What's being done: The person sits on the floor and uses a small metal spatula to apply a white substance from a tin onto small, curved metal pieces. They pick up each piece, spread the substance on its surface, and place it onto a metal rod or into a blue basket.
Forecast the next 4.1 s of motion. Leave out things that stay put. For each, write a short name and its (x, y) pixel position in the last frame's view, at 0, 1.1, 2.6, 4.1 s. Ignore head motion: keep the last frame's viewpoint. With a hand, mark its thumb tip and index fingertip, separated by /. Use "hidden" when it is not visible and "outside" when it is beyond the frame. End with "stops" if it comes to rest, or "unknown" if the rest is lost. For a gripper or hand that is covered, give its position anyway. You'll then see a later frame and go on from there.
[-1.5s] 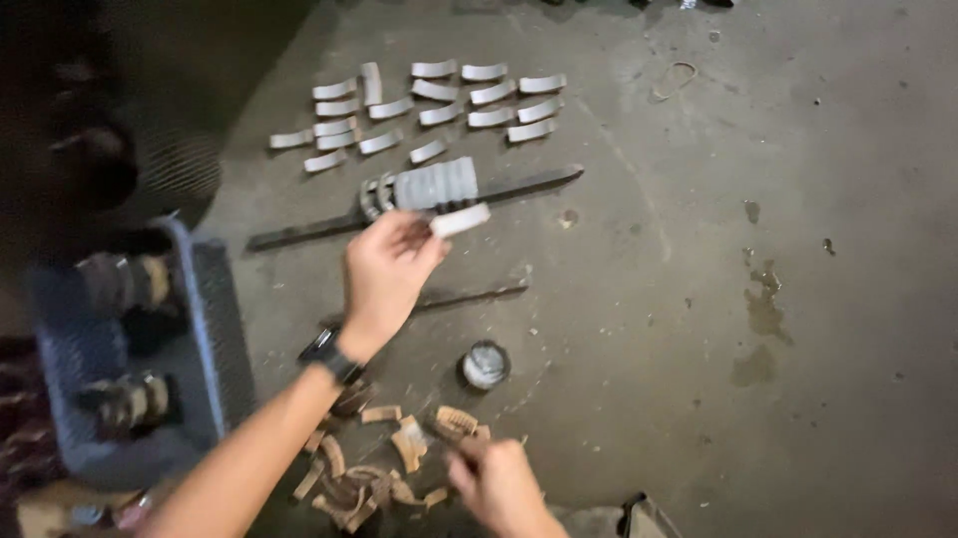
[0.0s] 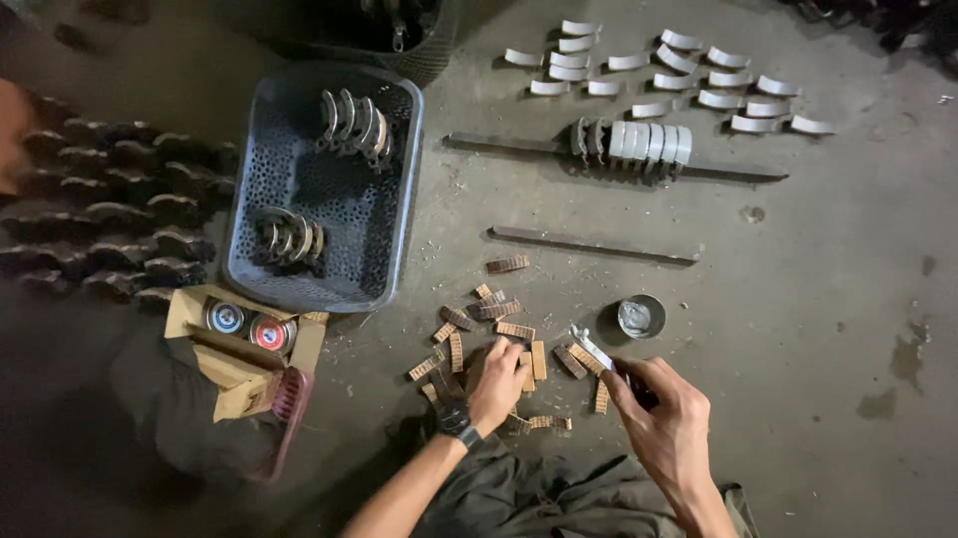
small metal spatula: (603, 359) (593, 372) (607, 334) (652, 365)
curved brake lining strip: (525, 369) (562, 375) (583, 395) (531, 360)
left hand: (526, 365)/(520, 353) (553, 405)/(526, 405) (562, 412)/(554, 388) (512, 386)/(504, 366)
right hand: (613, 375)/(620, 361) (610, 400)/(605, 414) (620, 374)/(615, 360) (674, 392)/(661, 385)

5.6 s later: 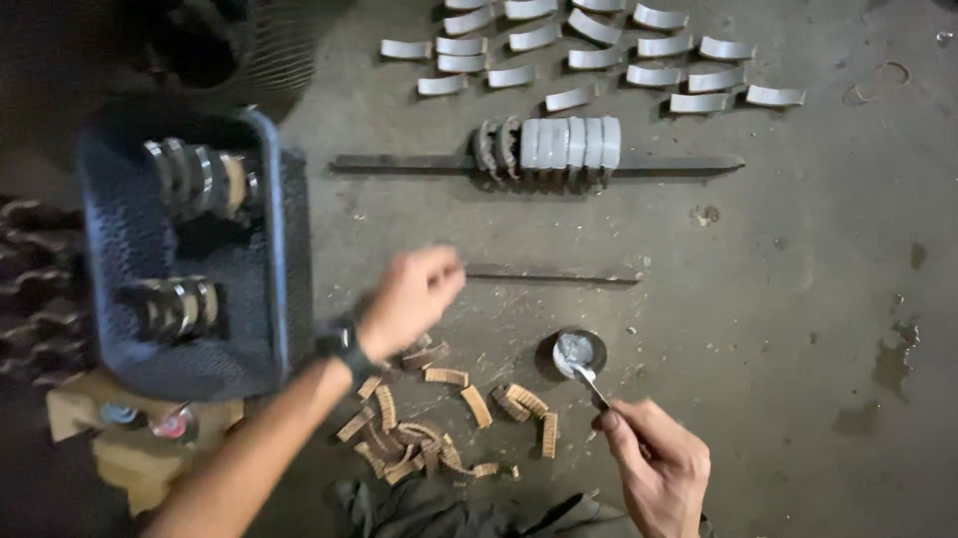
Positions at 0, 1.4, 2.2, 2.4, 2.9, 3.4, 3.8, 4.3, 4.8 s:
small metal spatula: (596, 392) (522, 418) (482, 461) (505, 446) (508, 452) (493, 441) (518, 397) (493, 455) (508, 463)
curved brake lining strip: hidden (463, 527) (447, 469) (437, 472) (438, 498) (455, 509) (482, 496) (458, 462) (448, 487)
left hand: (459, 274)/(458, 273) (464, 526)/(440, 506) (458, 487)/(431, 478) (453, 488)/(425, 479) (457, 506)/(420, 507) (448, 457)/(467, 431) (485, 508)/(449, 455) (463, 478)/(439, 470) (461, 492)/(429, 493)
right hand: (611, 418)/(605, 411) (525, 460)/(520, 443) (506, 480)/(498, 485) (519, 473)/(517, 477) (524, 477)/(529, 465) (531, 472)/(522, 447) (524, 445)/(519, 424) (517, 472)/(513, 489) (520, 488)/(523, 469)

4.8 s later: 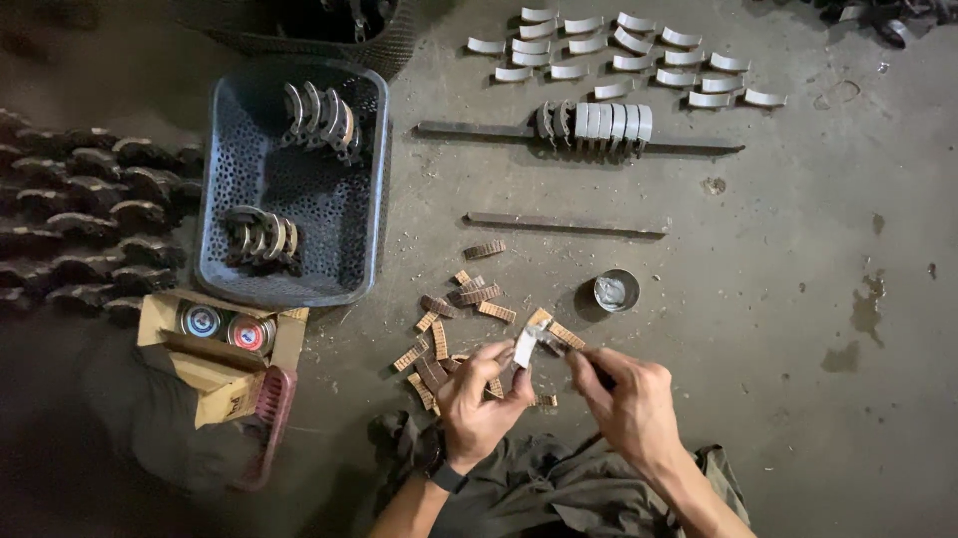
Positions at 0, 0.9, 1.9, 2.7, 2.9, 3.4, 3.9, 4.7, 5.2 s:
small metal spatula: (563, 347) (518, 382) (575, 372) (642, 371) (625, 369) (622, 376) (622, 367) (670, 290) (664, 285)
curved brake lining strip: (530, 338) (524, 226) (774, 80) stops
pile of brown ribbed lining strips: (454, 332) (454, 332) (454, 332) (475, 365) (480, 356) (512, 346) (510, 334) (489, 321) (452, 322)
left hand: (526, 367)/(502, 362) (495, 250)/(489, 233) (578, 183)/(575, 174) (434, 374)/(403, 359) (452, 359)/(441, 338) (510, 371)/(502, 344) (532, 388)/(518, 364) (582, 387)/(586, 354) (575, 413)/(574, 399)
right hand: (575, 362)/(574, 353) (540, 397)/(540, 403) (588, 390)/(588, 375) (653, 392)/(652, 382) (642, 396)/(641, 383) (637, 399)/(634, 386) (638, 393)/(636, 382) (674, 305)/(669, 305) (668, 302)/(664, 301)

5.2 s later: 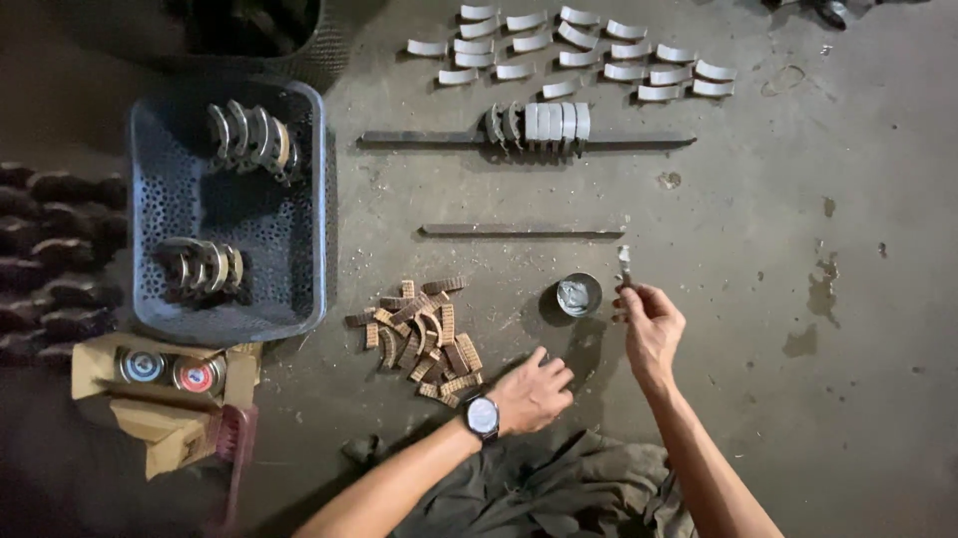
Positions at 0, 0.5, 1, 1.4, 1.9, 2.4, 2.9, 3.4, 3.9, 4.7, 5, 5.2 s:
small metal spatula: (626, 273) (651, 296) (595, 328) (582, 351) (589, 331) (563, 332) (557, 331) (574, 323) (598, 341) (569, 377) (561, 417) (562, 409)
small open tin of paste: (578, 294) (578, 294) (556, 321) (564, 338) (549, 309) (535, 319) stops
curved metal brake shoe: hidden hidden hidden hidden hidden hidden (176, 252) (331, 316) (483, 340) (508, 370) (513, 375) (519, 378)
left hand: (548, 406)/(546, 392) (574, 333)/(551, 260) (544, 345)/(563, 285) (546, 363)/(568, 306) (554, 338)/(531, 277) (270, 333)/(253, 325) (221, 242)/(216, 252) (338, 344)/(348, 337) (500, 396)/(496, 379) (518, 429)/(513, 410) (522, 434)/(514, 411) (524, 439)/(513, 414)
right hand: (630, 290)/(627, 289) (660, 316)/(653, 311) (628, 346)/(627, 332) (608, 356)/(603, 352) (599, 346)/(600, 336) (570, 343)/(577, 330) (579, 347)/(581, 337) (589, 337)/(591, 328) (624, 363)/(622, 344) (595, 400)/(594, 390) (587, 429)/(597, 421) (580, 424)/(586, 408)

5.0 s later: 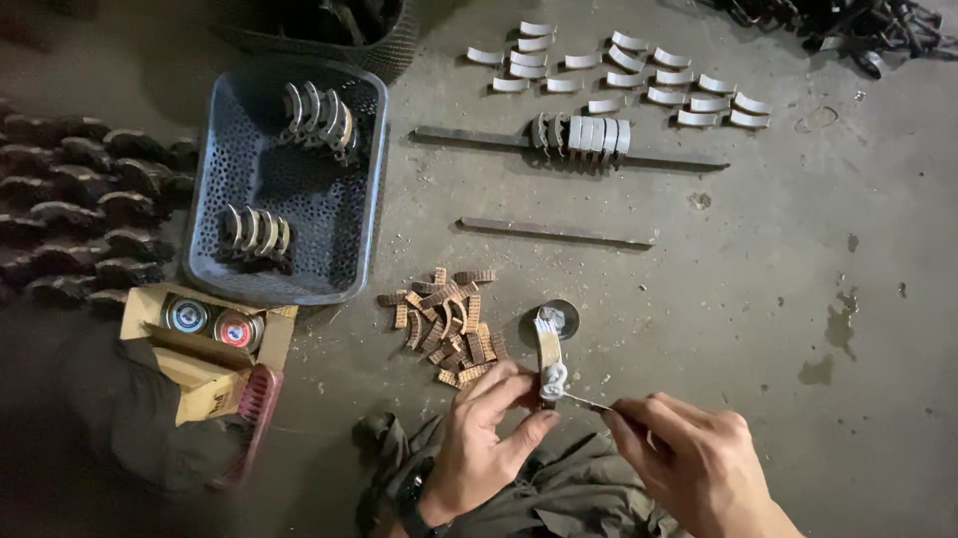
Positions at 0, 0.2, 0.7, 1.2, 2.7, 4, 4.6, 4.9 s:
small metal spatula: (590, 403) (591, 397) (609, 383) (632, 359) (737, 173) (768, 172) (588, 325) (583, 331)
curved metal brake shoe: (549, 359) (556, 361) (571, 388) (571, 393) (538, 138) (625, 151) (624, 134) (624, 134)
row of coated brake shoes: (581, 136) (581, 136) (581, 136) (581, 136) (588, 143) (670, 158) (670, 140) (670, 140)
left hand: (554, 413)/(546, 392) (556, 417)/(546, 394) (557, 436)/(550, 410) (556, 443)/(553, 423) (537, 168)/(532, 157) (615, 189)/(609, 174) (271, 262)/(266, 259) (263, 243)/(258, 240)
right hand: (615, 417)/(625, 411) (608, 413)/(614, 399) (625, 395)/(624, 385) (637, 386)/(632, 395) (723, 182)/(715, 177) (751, 185)/(746, 178) (600, 338)/(599, 337) (596, 347)/(597, 329)

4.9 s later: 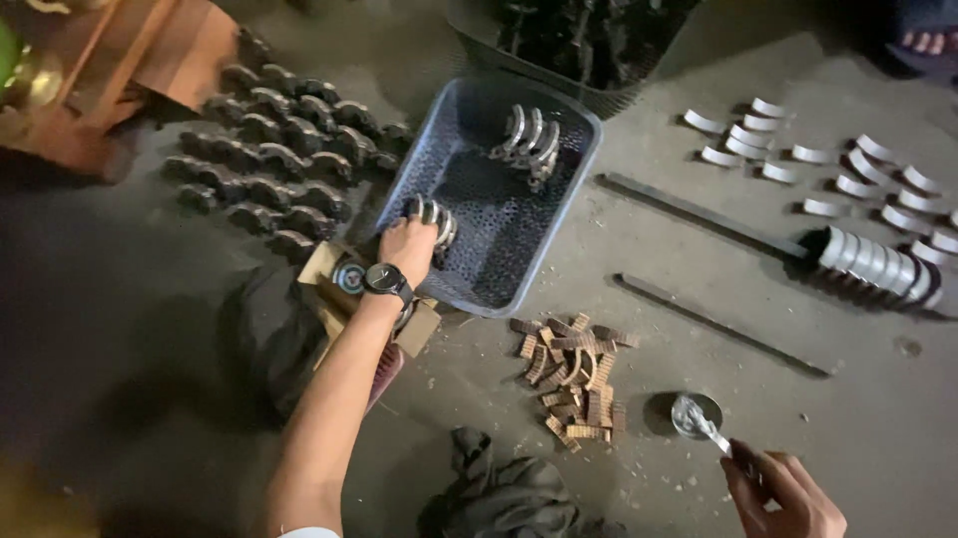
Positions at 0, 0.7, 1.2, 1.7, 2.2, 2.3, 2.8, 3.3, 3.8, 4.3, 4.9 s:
small metal spatula: (720, 441) (771, 462) (736, 507) (759, 531) (753, 521) (758, 515) (773, 510) (772, 535) (830, 448) (843, 431) (745, 372)
curved metal brake shoe: (415, 214) (670, 408) (767, 473) (758, 474) (780, 492) (783, 495) (796, 532) (786, 489) (776, 307) (835, 247) (828, 231)
left hand: (429, 233)/(426, 229) (648, 452)/(655, 438) (736, 534)/(723, 502) (723, 528)/(702, 495) outside/(714, 503) outside/(712, 504) outside/(696, 521) (701, 532)/(713, 509) (721, 334)/(717, 331) (788, 278)/(787, 264) (446, 221)/(441, 211)
right hand: (730, 464)/(738, 445) (796, 496)/(778, 495) (765, 529)/(749, 525) outside outside/(779, 531) outside/(785, 529) (800, 531)/outside outside/(818, 536) (831, 480)/(825, 462) (839, 457)/(835, 440) (756, 394)/(769, 376)

